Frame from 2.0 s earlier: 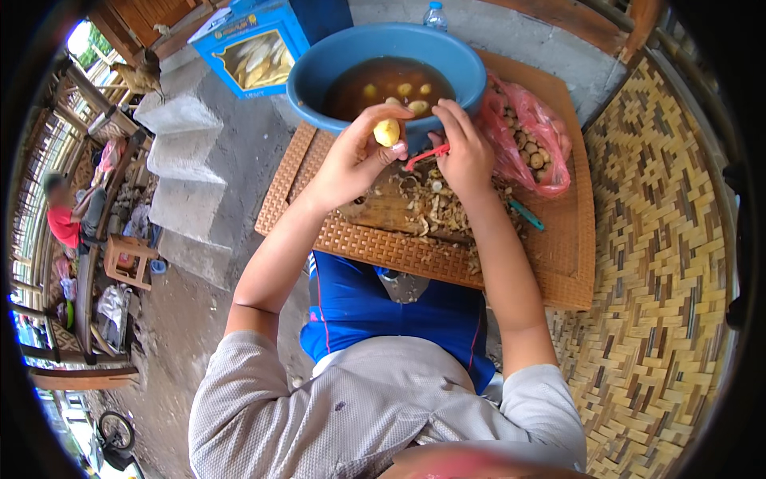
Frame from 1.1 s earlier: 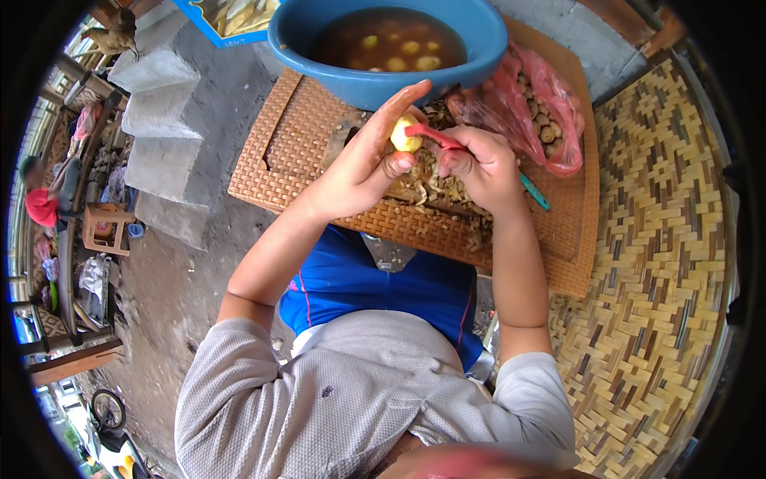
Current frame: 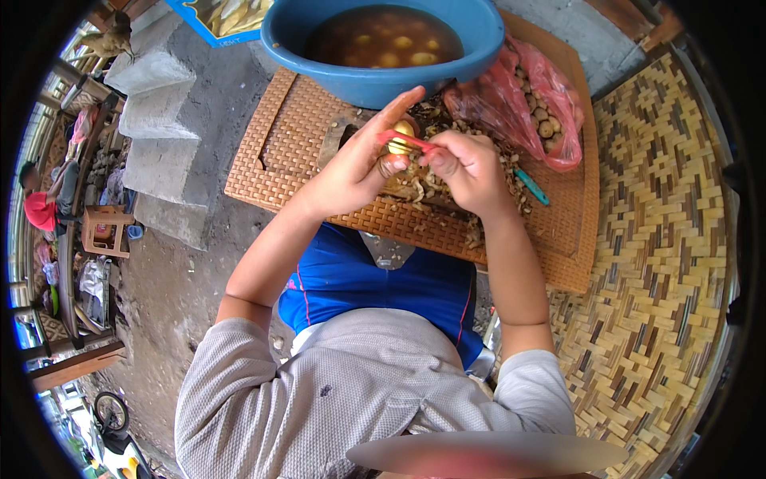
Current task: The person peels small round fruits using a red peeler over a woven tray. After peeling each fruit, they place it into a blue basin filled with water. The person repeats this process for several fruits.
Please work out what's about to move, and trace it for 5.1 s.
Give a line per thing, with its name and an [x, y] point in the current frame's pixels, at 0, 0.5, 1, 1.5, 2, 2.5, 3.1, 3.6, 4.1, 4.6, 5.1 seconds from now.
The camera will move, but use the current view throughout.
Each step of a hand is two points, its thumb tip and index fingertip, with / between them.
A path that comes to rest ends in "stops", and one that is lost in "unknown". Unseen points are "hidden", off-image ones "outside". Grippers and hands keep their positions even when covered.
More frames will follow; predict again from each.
red peeler: [412, 141] [411, 141] [407, 142] [407, 142] [454, 111] [464, 102] [413, 118] [415, 145] stops
small peeled yellow potato: [401, 138] [404, 137] [404, 145] [406, 149] [399, 149] [391, 137] [370, 60] [381, 54] [393, 48] [401, 58] [401, 49]
left hand: [410, 159]/[415, 97] [416, 164]/[423, 118] [417, 167]/[425, 122] [418, 174]/[432, 138] [410, 171]/[404, 100] [406, 159]/[405, 93] [374, 76]/[371, 61] [355, 96]/[366, 88] [392, 69]/[405, 44] [399, 75]/[413, 56] [395, 50]/[414, 43]
right hand: [425, 148]/[426, 151] [419, 153]/[426, 153] [416, 152]/[426, 153] [417, 152]/[427, 152] [455, 126]/[458, 131] [448, 115]/[452, 105] [435, 102]/[436, 109] [437, 125]/[439, 136] [436, 125]/[439, 134] stops

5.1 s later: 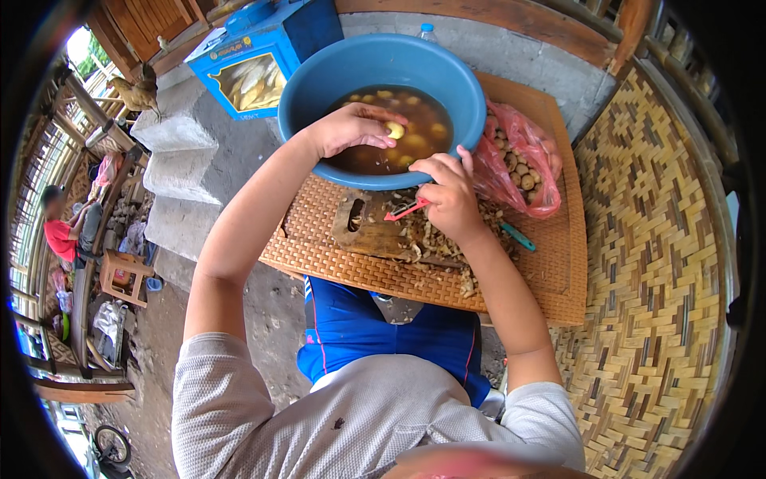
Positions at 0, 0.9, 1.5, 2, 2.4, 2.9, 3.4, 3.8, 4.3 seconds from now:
red peeler: [410, 210] [406, 191] [556, 171] [529, 175] [534, 173] [540, 171] [541, 164] [463, 179] [469, 176]
small brown-skinned potato: hidden hidden hidden hidden hidden hidden [439, 193] [429, 190] [421, 184]
pink plastic bag of potatoes: [516, 160] [516, 160] [505, 158] [504, 154] [505, 151] [505, 152] [499, 152] stops
left hand: [389, 132]/[404, 124] [376, 123]/[369, 114] [350, 152]/[359, 142] [471, 206]/[484, 198] [518, 182]/[517, 171] [515, 184]/[521, 162] [440, 202]/[450, 184] [425, 197]/[439, 184] [414, 178]/[433, 180]
right hand: [426, 192]/[426, 199] [425, 176]/[424, 185] [547, 183]/[540, 180] [529, 189]/[533, 181] [537, 182]/[539, 178] [540, 180]/[545, 180] [527, 168]/[539, 164] [468, 187]/[474, 188] [472, 184]/[478, 183]

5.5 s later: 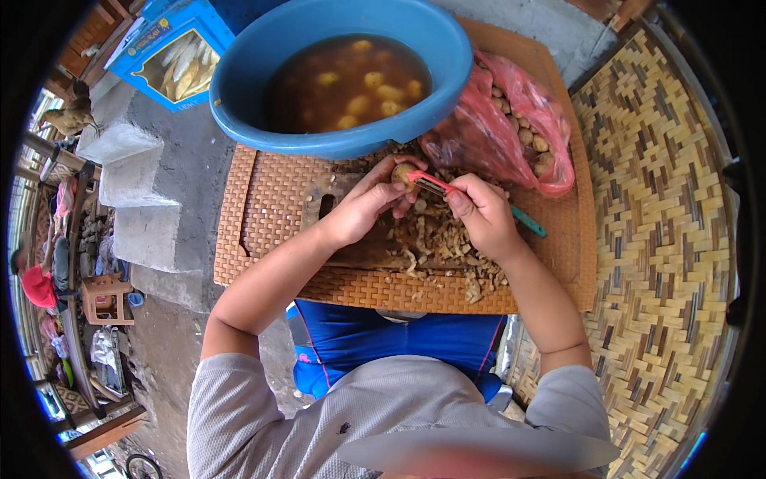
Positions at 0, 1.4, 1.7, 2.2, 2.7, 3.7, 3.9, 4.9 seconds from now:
red peeler: [434, 182] [419, 213] [423, 208] [416, 211] [424, 202] [430, 202] [428, 207] [451, 191]
small brown-skinned potato: [405, 176] [416, 203] [413, 200] [416, 207] [413, 210] [418, 211] [419, 214] [413, 202]
left hand: [405, 186]/[422, 166] [427, 227]/[431, 197] [424, 224]/[427, 195] [423, 227]/[427, 201] [423, 229]/[426, 201] [429, 228]/[434, 205] [429, 232]/[434, 209] [423, 221]/[431, 193]
right hand: [445, 195]/[448, 197] [429, 221]/[445, 215] [434, 215]/[448, 209] [430, 217]/[445, 212] [434, 209]/[447, 207] [439, 209]/[455, 206] [437, 213]/[452, 210] [454, 200]/[468, 199]

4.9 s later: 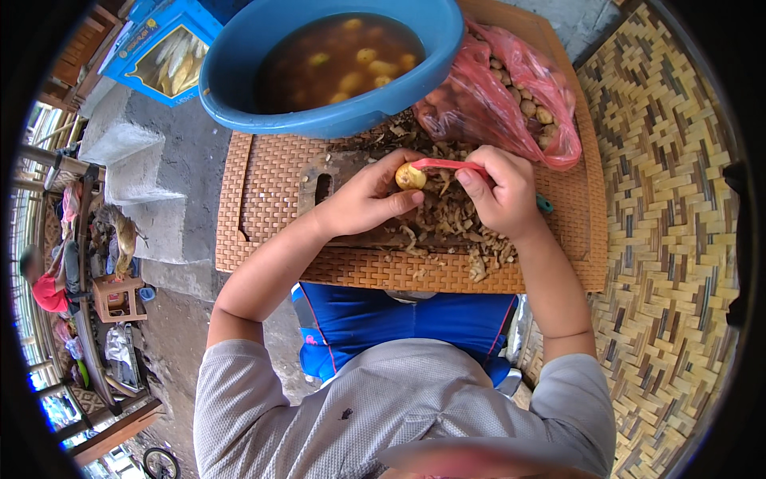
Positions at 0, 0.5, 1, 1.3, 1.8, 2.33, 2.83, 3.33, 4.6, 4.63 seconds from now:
red peeler: [449, 164] [445, 158] [422, 181] [432, 164] [425, 189] [425, 179] [422, 189] stops
small brown-skinned potato: [410, 177] [402, 157] [415, 175] [423, 202] [414, 179] [429, 204] [415, 181] [419, 192] stops
left hand: [422, 196]/[429, 167] [406, 166]/[419, 143] [421, 197]/[432, 167] [428, 223]/[442, 196] [423, 203]/[430, 168] [435, 225]/[437, 202] [427, 204]/[430, 172] [429, 214]/[434, 185] stops
right hand: [452, 173]/[467, 172] [453, 169]/[462, 168] [431, 187]/[443, 187] [444, 171]/[455, 173] [435, 194]/[447, 193] [437, 185]/[450, 187] [431, 194]/[450, 193] stops

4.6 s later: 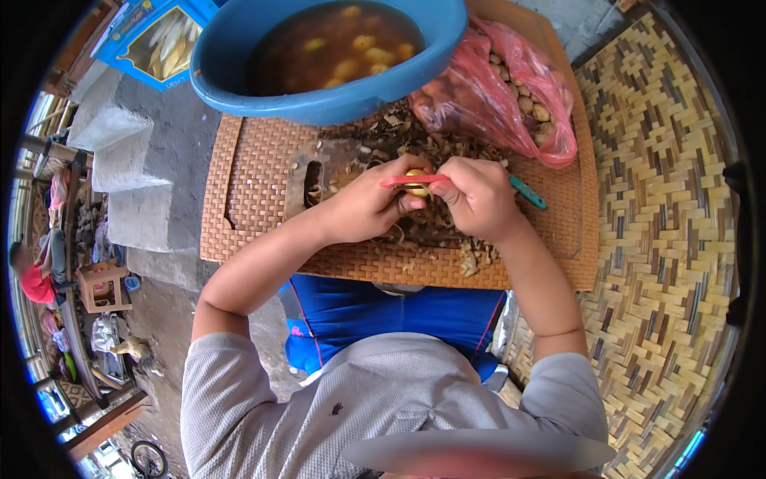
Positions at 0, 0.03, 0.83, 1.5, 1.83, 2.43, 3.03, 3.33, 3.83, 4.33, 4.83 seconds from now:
red peeler: [416, 180] [416, 180] [424, 169] [430, 165] [426, 171] [418, 184] [416, 187] [417, 186] [422, 182] [421, 185] [443, 161]
small brown-skinned potato: [416, 183] [416, 184] [414, 183] [413, 175] [409, 168] [414, 184] [413, 189] [412, 190] [415, 190] [415, 188] [410, 186]
left hand: [426, 205]/[427, 170] [426, 207]/[428, 171] [417, 203]/[423, 173] [422, 193]/[428, 167] [415, 184]/[431, 162] [420, 202]/[430, 179] [422, 209]/[430, 178] [420, 211]/[427, 176] [417, 211]/[429, 180] [427, 218]/[427, 181] [423, 202]/[425, 171]
right hand: [430, 182]/[449, 182] [428, 184]/[447, 183] [427, 178]/[447, 181] [440, 173]/[453, 175] [436, 179]/[448, 179] [427, 189]/[443, 185] [424, 192]/[443, 189] [425, 191]/[445, 188] [427, 188]/[447, 187] [430, 190]/[450, 188] [450, 171]/[463, 172]

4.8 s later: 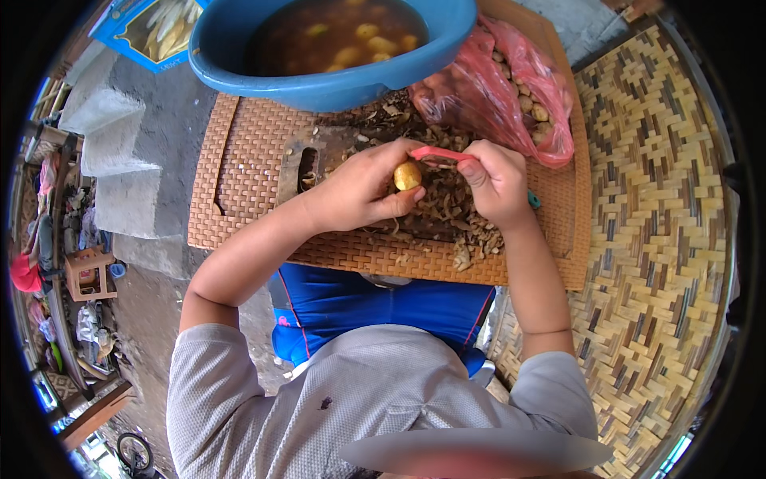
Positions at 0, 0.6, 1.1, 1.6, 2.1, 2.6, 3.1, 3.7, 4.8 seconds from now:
red peeler: [443, 153] [423, 168] [418, 174] [415, 174] [420, 166] [417, 171] [421, 167] [417, 167] [431, 151]
small brown-skinned potato: [407, 177] [409, 166] [410, 175] [412, 181] [412, 165] [407, 163] [403, 159] [407, 164] [405, 151]
left hand: [420, 194]/[423, 162] [425, 192]/[421, 161] [427, 200]/[422, 170] [418, 202]/[419, 172] [427, 192]/[426, 161] [417, 190]/[416, 157] [415, 192]/[414, 156] [416, 190]/[416, 154] [416, 170]/[427, 142]
right hand: [450, 164]/[462, 166] [434, 173]/[448, 177] [423, 179]/[443, 179] [424, 176]/[445, 178] [428, 173]/[447, 175] [425, 177]/[448, 176] [423, 176]/[445, 177] [420, 176]/[444, 177] [438, 158]/[449, 164]

